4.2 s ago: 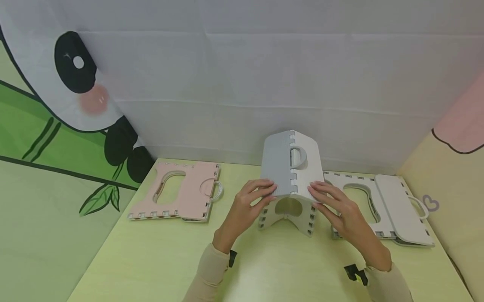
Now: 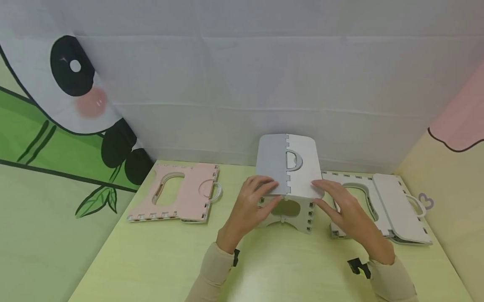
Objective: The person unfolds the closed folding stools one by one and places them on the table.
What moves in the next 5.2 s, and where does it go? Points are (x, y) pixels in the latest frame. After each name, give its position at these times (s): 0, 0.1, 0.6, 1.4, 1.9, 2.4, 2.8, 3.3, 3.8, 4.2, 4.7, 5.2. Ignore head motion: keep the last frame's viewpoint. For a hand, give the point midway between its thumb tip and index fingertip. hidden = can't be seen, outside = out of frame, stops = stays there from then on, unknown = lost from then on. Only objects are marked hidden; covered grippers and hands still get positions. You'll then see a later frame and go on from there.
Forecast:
left hand: (272, 192) (274, 192) (284, 192) (302, 196) (315, 199) (329, 202) (339, 207) (352, 213) (357, 219) (356, 222) (356, 225) (355, 226)
right hand: (308, 193) (310, 193) (318, 190) (333, 194) (340, 194) (348, 196) (355, 195) (364, 196) (372, 197) (376, 197) (382, 199) (387, 200)

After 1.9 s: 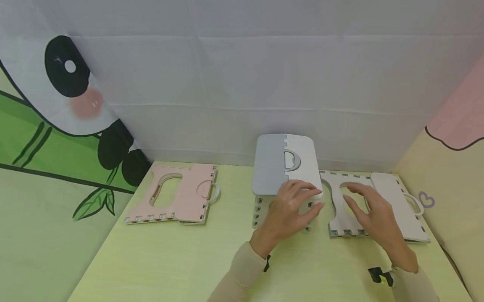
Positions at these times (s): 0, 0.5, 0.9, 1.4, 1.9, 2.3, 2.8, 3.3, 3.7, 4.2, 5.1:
left hand: (313, 198) (328, 201) (338, 206) (350, 212) (356, 218) (355, 221) (355, 225) (354, 225) (355, 228) (356, 230) (356, 232)
right hand: (339, 194) (347, 195) (354, 195) (363, 195) (370, 196) (375, 196) (380, 198) (385, 199) (389, 201) (397, 204) (407, 208)

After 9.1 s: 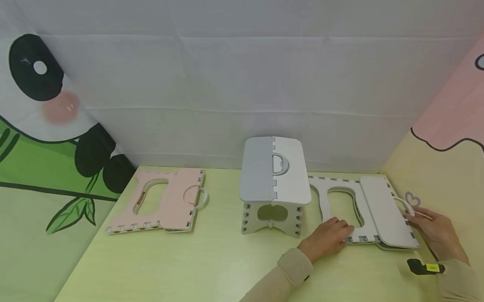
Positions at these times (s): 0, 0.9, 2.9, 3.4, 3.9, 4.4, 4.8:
white folding stool: (369, 211) (371, 214) (375, 220) (377, 219) (378, 218) stops
left hand: (341, 234) (340, 239) (342, 247) stops
right hand: (402, 210) (405, 213) (419, 214) (423, 210) (426, 206) (428, 202) (428, 201)

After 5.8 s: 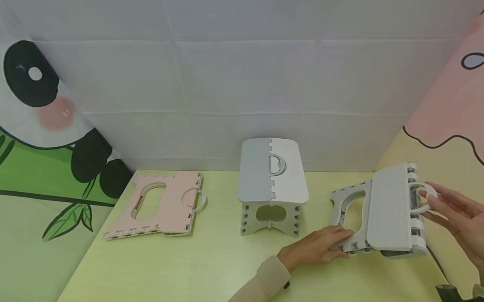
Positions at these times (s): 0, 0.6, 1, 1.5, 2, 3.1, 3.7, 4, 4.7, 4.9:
white folding stool: (378, 213) (377, 212) (377, 211) (376, 210) (373, 209) (369, 208) (367, 207) stops
right hand: (420, 191) (416, 187) (413, 187) (409, 182) (400, 179) (390, 175) (389, 177) (388, 181) (382, 196) (381, 204)

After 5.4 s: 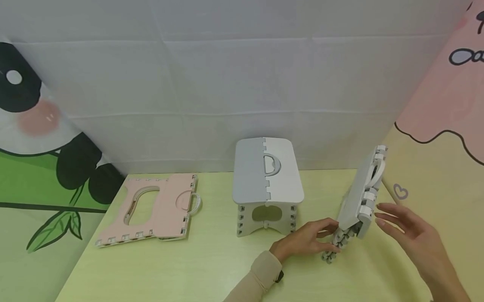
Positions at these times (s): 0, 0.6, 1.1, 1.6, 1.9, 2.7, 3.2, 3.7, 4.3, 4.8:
right hand: (371, 214) (360, 224) (352, 232) (345, 236) (341, 236) (339, 231) (341, 233) (343, 233) (346, 236) (350, 240)

